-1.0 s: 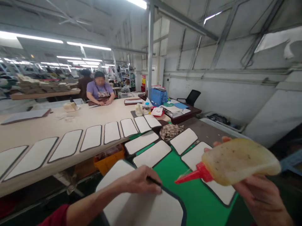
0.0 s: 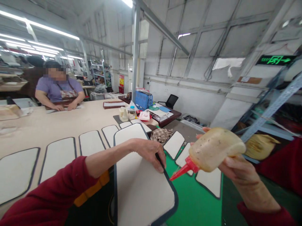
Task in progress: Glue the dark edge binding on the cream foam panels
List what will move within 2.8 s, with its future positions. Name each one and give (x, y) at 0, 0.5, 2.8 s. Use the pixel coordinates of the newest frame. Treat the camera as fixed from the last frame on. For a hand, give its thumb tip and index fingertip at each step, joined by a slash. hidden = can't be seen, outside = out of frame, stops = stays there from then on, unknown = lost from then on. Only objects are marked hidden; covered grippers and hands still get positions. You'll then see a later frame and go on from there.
glue squeeze bottle with red nozzle: (212, 151) (224, 161) (217, 164)
cream foam panel with dark edge binding: (141, 179) (143, 188) (128, 183)
left hand: (164, 179)/(164, 174) (168, 188)/(168, 182) (153, 160)/(146, 160)
right hand: (224, 155)/(209, 131) (235, 167)/(219, 140) (218, 168)/(219, 147)

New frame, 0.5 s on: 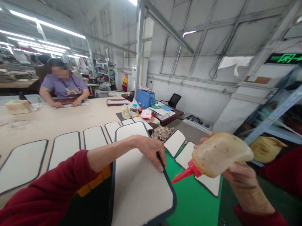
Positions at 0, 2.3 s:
glue squeeze bottle with red nozzle: (218, 155) (213, 159)
cream foam panel with dark edge binding: (140, 178) (127, 173)
left hand: (163, 178)/(165, 174) (151, 153)/(145, 153)
right hand: (228, 161)/(215, 135) (213, 162)/(216, 143)

